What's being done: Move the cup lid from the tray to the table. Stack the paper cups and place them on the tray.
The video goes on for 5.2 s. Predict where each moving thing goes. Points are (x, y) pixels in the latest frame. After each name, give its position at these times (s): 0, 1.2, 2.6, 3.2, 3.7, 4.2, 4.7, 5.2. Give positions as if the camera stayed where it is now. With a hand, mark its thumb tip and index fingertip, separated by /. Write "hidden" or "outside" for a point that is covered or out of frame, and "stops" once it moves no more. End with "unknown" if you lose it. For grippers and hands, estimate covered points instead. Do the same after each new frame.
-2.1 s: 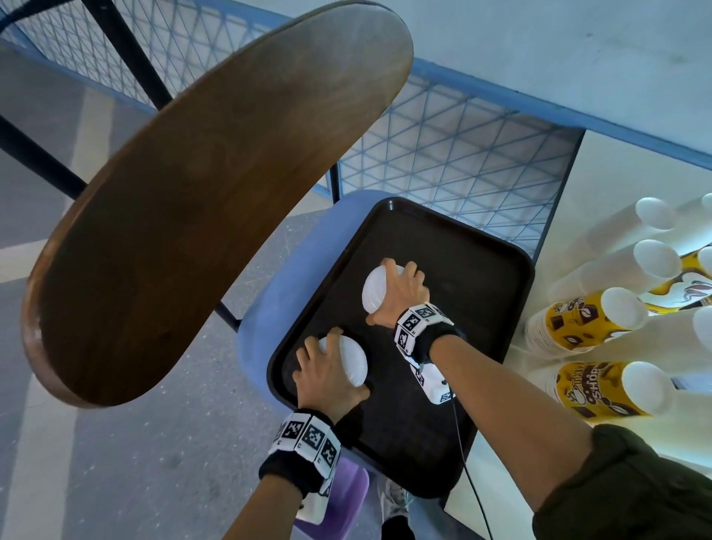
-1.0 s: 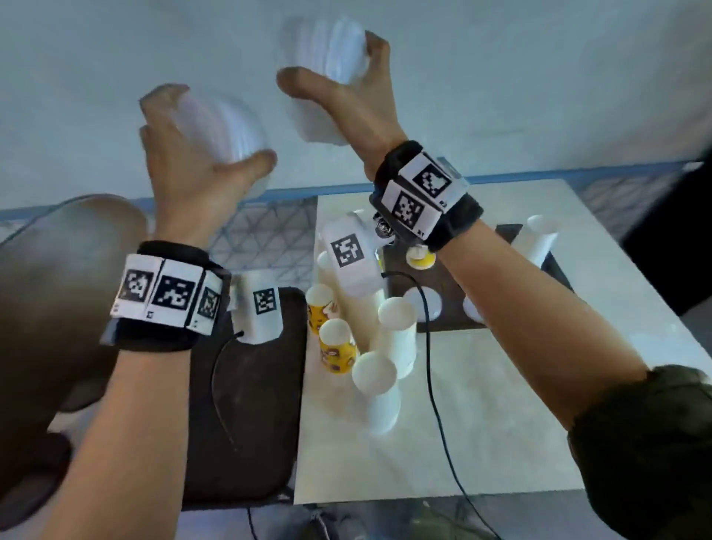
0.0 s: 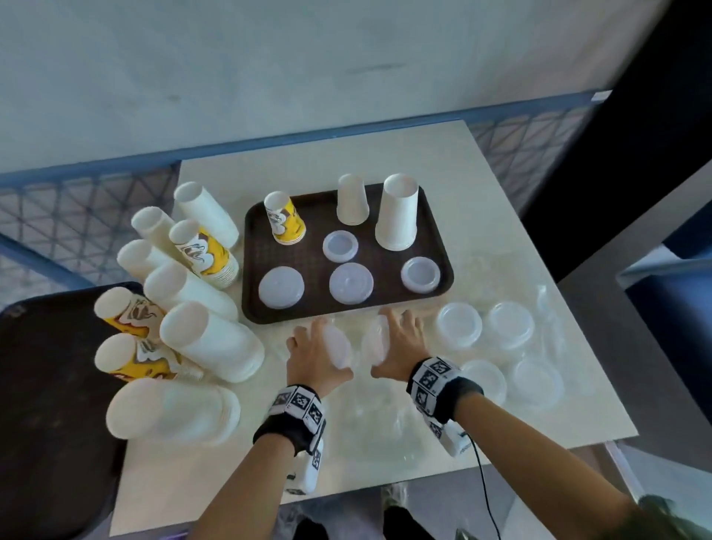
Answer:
stack of white plastic lids: (378, 340) (380, 333) (394, 336) stops
stack of large white cups: (172, 411) (172, 411) (191, 405) (191, 405) (308, 237) (394, 156) (398, 207) (401, 220)
stack of large white cups: (211, 341) (211, 341) (226, 332) (233, 317) (412, 197) (526, 88) (479, 51) (412, 145)
left hand: (352, 371)/(326, 324) (362, 367)/(326, 308) (229, 414)/(173, 407) (217, 419)/(181, 394) (343, 271)/(305, 240) (420, 182)/(384, 164) (418, 221)/(387, 197) (325, 238)/(309, 218)
right hand: (368, 373)/(381, 314) (367, 357)/(378, 293) (210, 378)/(238, 321) (212, 368)/(240, 311) (367, 240)/(408, 205) (469, 133)/(493, 115) (425, 103)/(451, 86) (390, 182)/(421, 155)

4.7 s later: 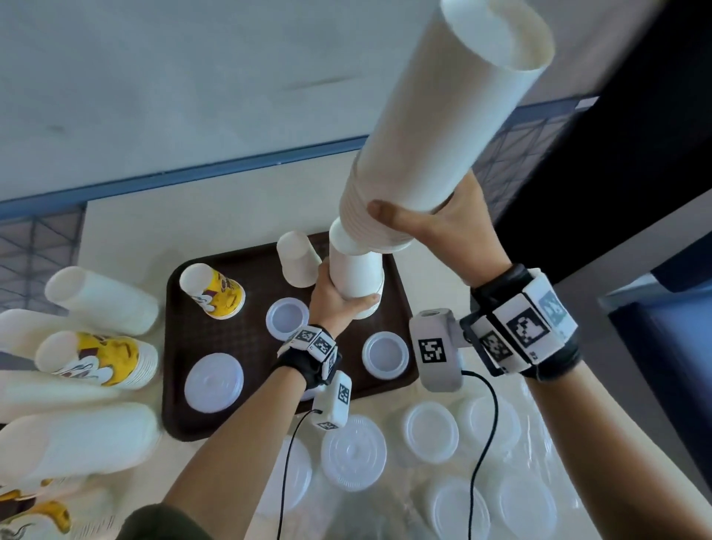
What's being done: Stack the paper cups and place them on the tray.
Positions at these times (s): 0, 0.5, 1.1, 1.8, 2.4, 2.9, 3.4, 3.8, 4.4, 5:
stack of large white cups: (356, 267) (361, 282) stops
stack of large white cups: (443, 122) (364, 217) (354, 259) stops
stack of large white cups: (78, 441) (78, 441) (78, 441) (95, 419) (100, 423) (239, 352) (406, 97) (371, 166) (379, 195) (385, 208)
stack of yellow printed cups: (50, 521) (50, 521) (50, 521) (30, 534) outside (94, 501) (176, 336) (143, 240) (197, 274) (160, 304)
left hand: (378, 296)/(340, 261) (250, 357)/(228, 327) outside outside/(14, 527) outside/(26, 531) (144, 520)/(103, 490) (219, 371)/(190, 331) (190, 264)/(130, 246) (231, 297)/(178, 279) outside
right hand: (366, 204)/(407, 155) (335, 267)/(376, 223) (136, 405)/(183, 332) (75, 486)/(117, 399) (75, 489)/(119, 407) (174, 433)/(228, 360) (317, 202)/(402, 112) (331, 239)/(379, 181) (333, 263)/(383, 206) (112, 376)/(128, 339)

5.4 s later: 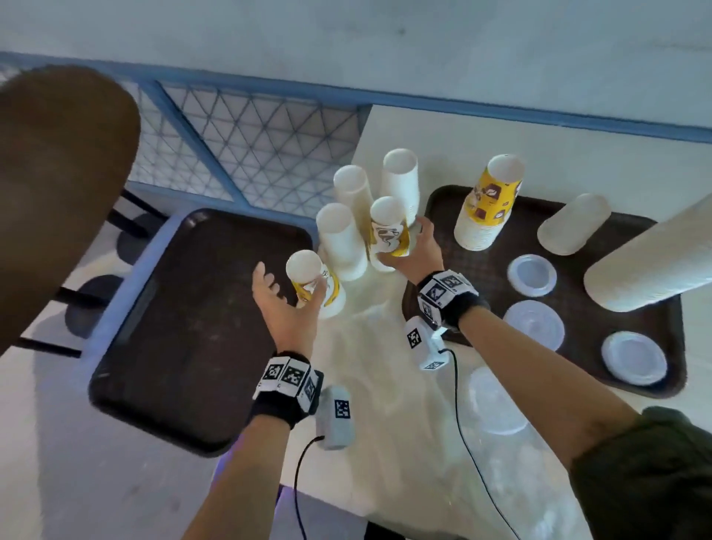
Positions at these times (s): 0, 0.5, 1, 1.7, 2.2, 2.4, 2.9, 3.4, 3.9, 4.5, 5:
stack of yellow printed cups: (314, 282) (313, 281) (333, 294) (513, 131) (496, 187) (493, 195) stops
stack of yellow printed cups: (388, 232) (388, 227) (430, 244) outside (573, 51) (541, 102) (530, 121) stops
stack of small white cups: (342, 239) (342, 239) (342, 239) (342, 239) (342, 239) (342, 239) (337, 235) (338, 238) (338, 243) (322, 248) (552, 233)
stack of small white cups: (400, 179) (400, 179) (400, 179) (400, 179) (400, 179) (400, 179) (400, 179) (400, 179) (399, 187) (413, 211) (689, 298)
left hand: (325, 283)/(264, 265) (342, 292)/(303, 278) (361, 306)/(334, 285) (539, 170)/(498, 137) (494, 218)/(464, 178) (431, 213)/(409, 184) (366, 239)/(305, 214) (366, 250)/(325, 235) (363, 256)/(327, 238) (361, 259)/(326, 230) (584, 267)/(549, 214)
right hand: (378, 256)/(415, 222) (364, 255)/(399, 228) (403, 272)/(435, 246) (618, 191)/(650, 155) (519, 106)/(564, 70) (499, 146)/(541, 115) (519, 139)/(623, 80) (397, 214)/(435, 173) (383, 214)/(411, 186) (388, 239)/(421, 202) (601, 321)/(645, 304)

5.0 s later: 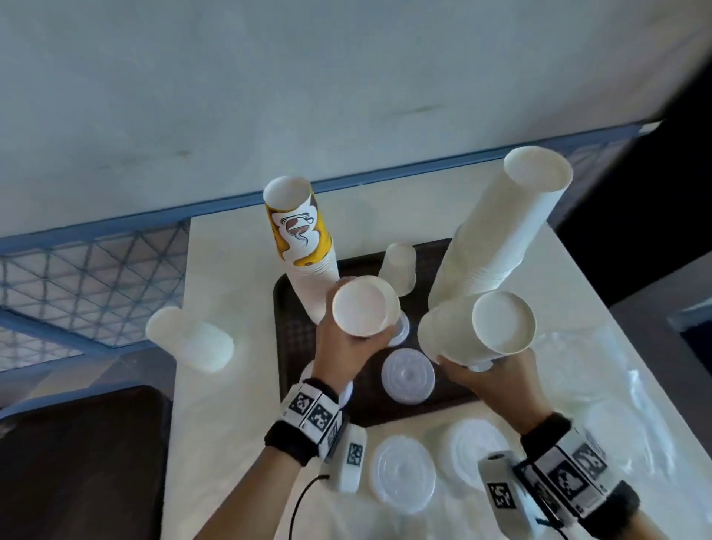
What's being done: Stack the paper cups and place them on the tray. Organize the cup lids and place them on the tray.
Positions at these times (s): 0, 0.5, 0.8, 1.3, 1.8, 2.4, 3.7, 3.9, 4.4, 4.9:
stack of white plastic lids: (402, 473) (402, 473) (402, 473) (402, 473) (402, 473) (402, 473) (402, 473) (402, 473) (415, 467) (411, 465)
stack of white plastic lids: (472, 451) (472, 451) (472, 451) (472, 451) (472, 451) (472, 451) (472, 451) (472, 451) (459, 447) (456, 447)
stack of small white cups: (366, 306) (401, 233) (379, 260) (388, 262) stops
stack of small white cups: (476, 327) (470, 306) (428, 221) (396, 197) (395, 219) stops
stack of small white cups: (189, 340) (189, 340) (189, 340) (189, 340) (190, 336) (124, 318) (396, 170) stops
left hand: (400, 329)/(361, 286) (419, 259)/(383, 232) (407, 282)/(381, 257) (380, 327)/(365, 305) (232, 338)/(181, 341) (176, 306)/(127, 303) (435, 371)/(417, 328) (437, 481)/(419, 406) (417, 506)/(408, 426) (421, 507)/(405, 427)
right hand: (435, 368)/(460, 335) (432, 340)/(459, 296) (391, 257)/(428, 216) (376, 234)/(409, 198) (373, 252)/(411, 218) (371, 255)/(411, 218) (548, 443)/(553, 394) (500, 484)/(502, 410) (452, 484)/(460, 408) (448, 488)/(459, 414)

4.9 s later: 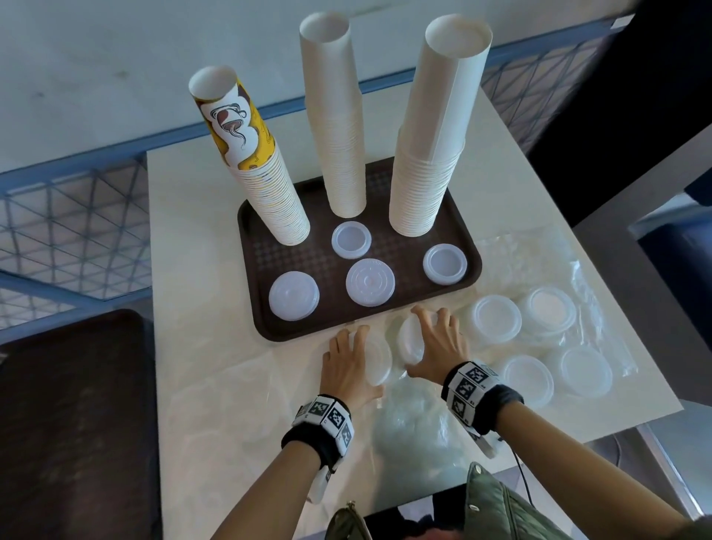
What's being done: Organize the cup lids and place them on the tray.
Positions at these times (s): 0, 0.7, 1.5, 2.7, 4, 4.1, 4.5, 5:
stack of white plastic lids: (373, 356) (340, 333) (296, 289) (299, 286) (290, 291) stops
stack of white plastic lids: (413, 338) (415, 342) (416, 342) (415, 342) (381, 286) (370, 280) (360, 276) (360, 277)
left hand: (382, 387)/(366, 326) (360, 358)/(324, 300) (317, 311)/(280, 267) (321, 301)/(290, 262) (327, 414)/(286, 381) (323, 416)/(279, 390) (337, 428)/(295, 392) (336, 429)/(294, 393)
right hand: (405, 370)/(415, 311) (405, 377)/(417, 315) (407, 374)/(417, 312) (406, 375)/(419, 314) (373, 317)/(387, 261) (362, 311)/(377, 257) (352, 305)/(367, 252) (355, 308)/(364, 252)

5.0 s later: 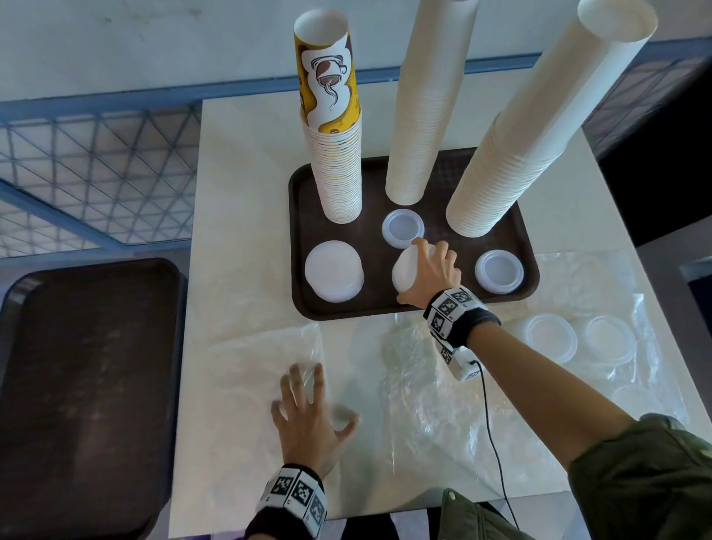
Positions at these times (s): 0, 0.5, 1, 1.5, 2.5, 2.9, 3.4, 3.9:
left hand: (360, 420)/(320, 374) (361, 426)/(319, 373) (361, 426)/(319, 373) (360, 426)/(321, 375) (357, 443)/(323, 383) (346, 403)/(311, 357) (462, 385)/(461, 336) (555, 369)/(556, 302)
right hand: (398, 300)/(417, 244) (395, 295)/(417, 245) (391, 293)/(419, 237) (397, 301)/(405, 266) (389, 300)/(408, 256) (427, 328)/(439, 292) (540, 440)/(579, 379) (544, 429)/(557, 366)

